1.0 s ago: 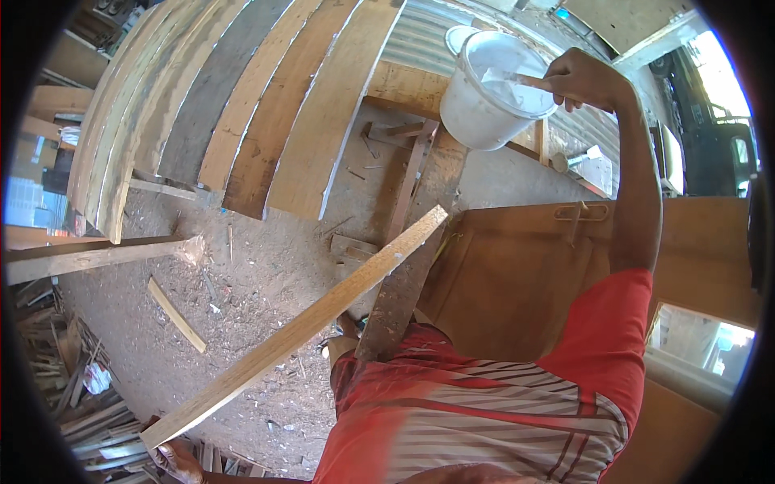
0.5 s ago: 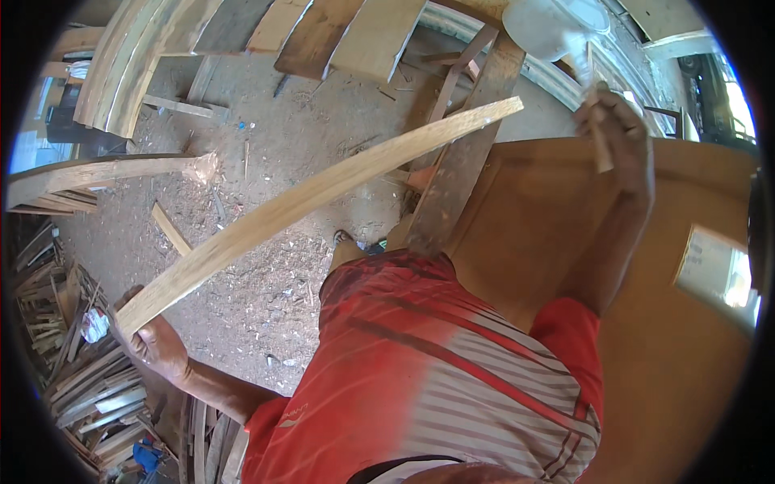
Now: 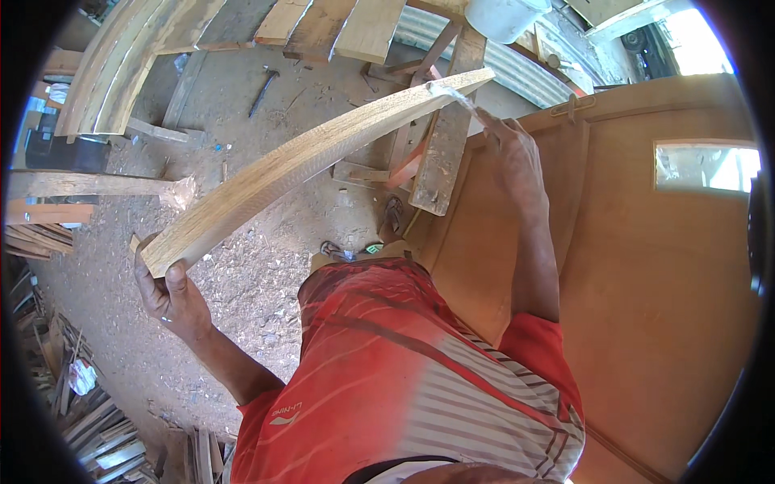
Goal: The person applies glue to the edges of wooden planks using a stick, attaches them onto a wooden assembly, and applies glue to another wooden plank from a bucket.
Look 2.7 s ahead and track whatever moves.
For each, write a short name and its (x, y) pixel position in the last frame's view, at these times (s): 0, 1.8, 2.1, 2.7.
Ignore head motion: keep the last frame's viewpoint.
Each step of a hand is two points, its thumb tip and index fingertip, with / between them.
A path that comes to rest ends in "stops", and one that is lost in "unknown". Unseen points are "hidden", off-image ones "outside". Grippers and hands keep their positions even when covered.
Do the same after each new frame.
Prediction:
long light wooden plank: (303, 160) (314, 149) (317, 154) (321, 151)
wooden glue stick: (470, 109) (478, 95) (457, 98) (507, 89)
left hand: (170, 269)/(147, 239) (142, 290)/(131, 265) (145, 299)/(127, 269) (135, 302)/(115, 270)
right hand: (486, 135)/(478, 108) (476, 129)/(474, 96) (486, 126)/(469, 92) (513, 107)/(506, 89)

